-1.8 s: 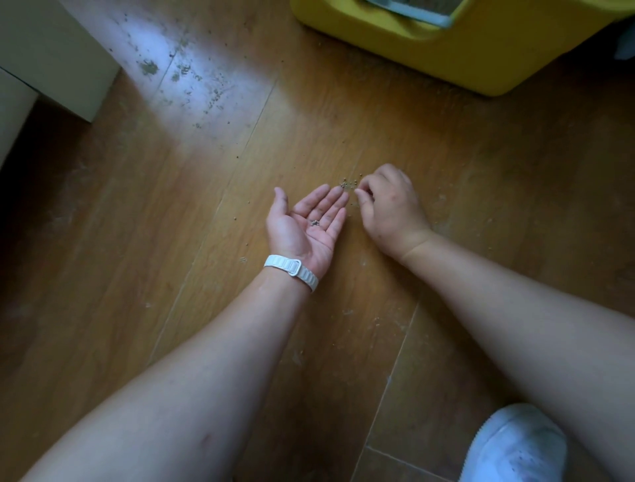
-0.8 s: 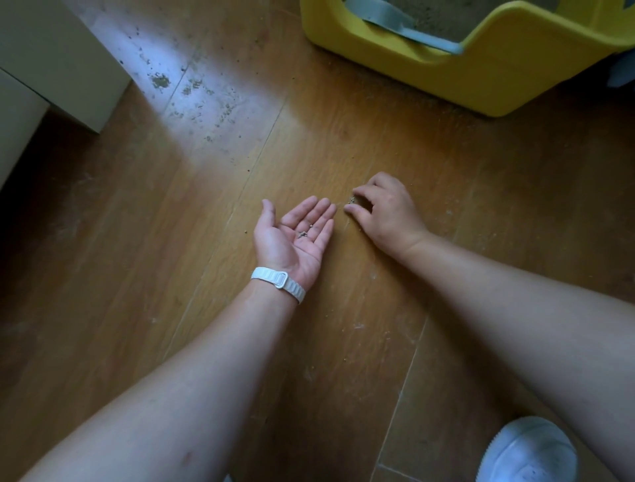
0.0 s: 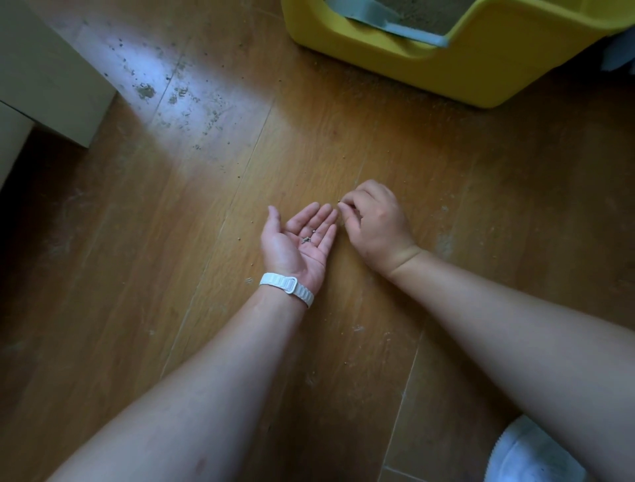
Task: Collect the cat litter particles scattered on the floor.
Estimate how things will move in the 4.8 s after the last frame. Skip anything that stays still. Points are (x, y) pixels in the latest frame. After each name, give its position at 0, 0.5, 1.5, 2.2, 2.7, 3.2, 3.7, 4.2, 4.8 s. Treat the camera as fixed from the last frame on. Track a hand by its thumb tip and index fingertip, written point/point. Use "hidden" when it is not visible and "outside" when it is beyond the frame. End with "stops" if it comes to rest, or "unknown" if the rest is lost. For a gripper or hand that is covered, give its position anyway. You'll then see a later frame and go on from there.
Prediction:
small bunch of gray cat litter particles: (307, 240) (304, 242) (305, 242) (292, 242) (297, 239) (304, 241) (305, 237) (296, 236) (294, 235)
left hand: (276, 205)/(325, 208) (273, 208)/(323, 210) (269, 207)/(322, 210) (257, 211)/(311, 210) (262, 207)/(316, 208) (268, 210)/(321, 211) (272, 205)/(323, 205) (264, 207)/(314, 205) (261, 203)/(311, 202)
right hand: (346, 202)/(348, 207) (357, 213)/(358, 207) (327, 232)/(326, 233) (361, 194)/(366, 181) (349, 203)/(354, 196) (354, 198)/(356, 203) (327, 223)/(327, 221) (349, 196)/(360, 182) (356, 188)/(358, 193)

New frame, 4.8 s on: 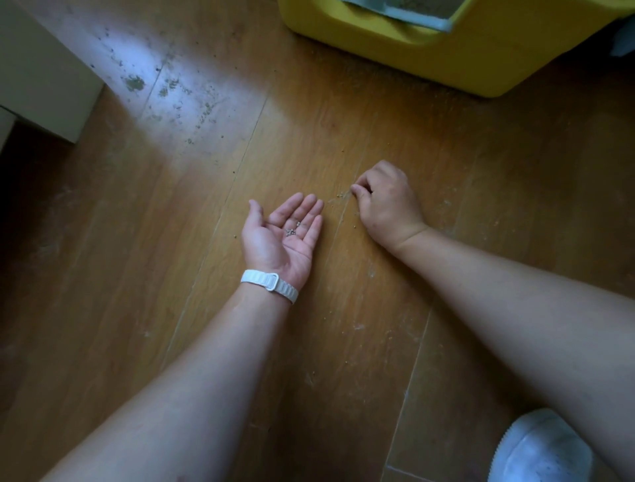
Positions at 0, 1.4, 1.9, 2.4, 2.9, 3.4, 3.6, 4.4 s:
small bunch of gray cat litter particles: (292, 232) (291, 237) (296, 241) (298, 244) (293, 241) (308, 239) (304, 238) (300, 244)
left hand: (257, 199)/(309, 198) (261, 206)/(311, 204) (266, 208)/(317, 207) (263, 208)/(321, 208) (258, 206)/(316, 206) (272, 202)/(330, 204) (271, 201)/(327, 204) (265, 207)/(323, 209)
right hand: (356, 182)/(358, 187) (340, 191)/(341, 193) (337, 191)/(340, 191) (344, 218)/(341, 215) (368, 195)/(369, 196) (326, 222)/(326, 222) (336, 221)/(335, 219) (364, 210)/(365, 211)

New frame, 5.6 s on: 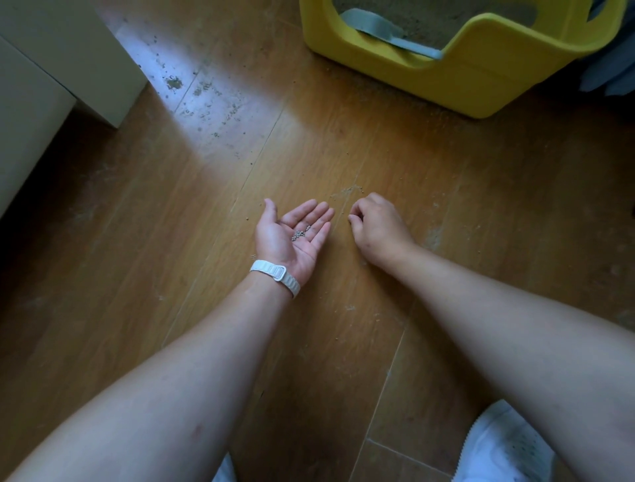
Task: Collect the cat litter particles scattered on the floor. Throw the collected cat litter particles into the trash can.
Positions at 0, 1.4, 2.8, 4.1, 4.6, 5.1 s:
small bunch of gray cat litter particles: (300, 234) (310, 229) outside hidden hidden hidden
left hand: (273, 199)/(322, 206) (287, 195)/(334, 202) outside unknown
right hand: (352, 211)/(353, 213) (363, 190)/(364, 193) outside unknown

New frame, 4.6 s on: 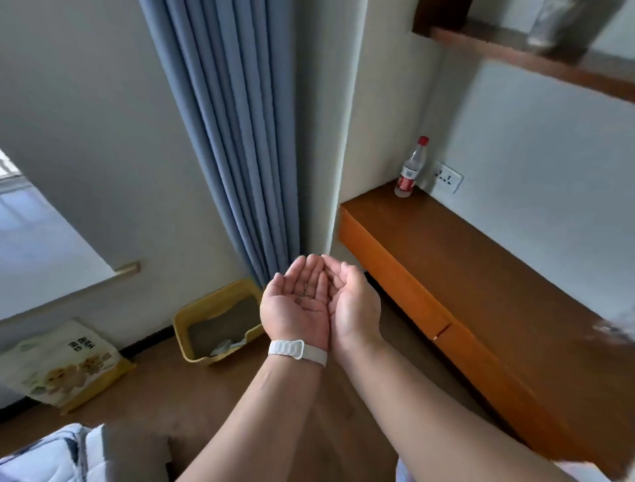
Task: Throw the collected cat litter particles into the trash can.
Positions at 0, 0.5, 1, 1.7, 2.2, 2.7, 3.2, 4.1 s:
small bunch of gray cat litter particles: (300, 296) (626, 407) hidden hidden hidden hidden hidden hidden
left hand: (286, 275)/(311, 258) (615, 370)/outside unknown
right hand: (342, 267)/(319, 256) outside unknown

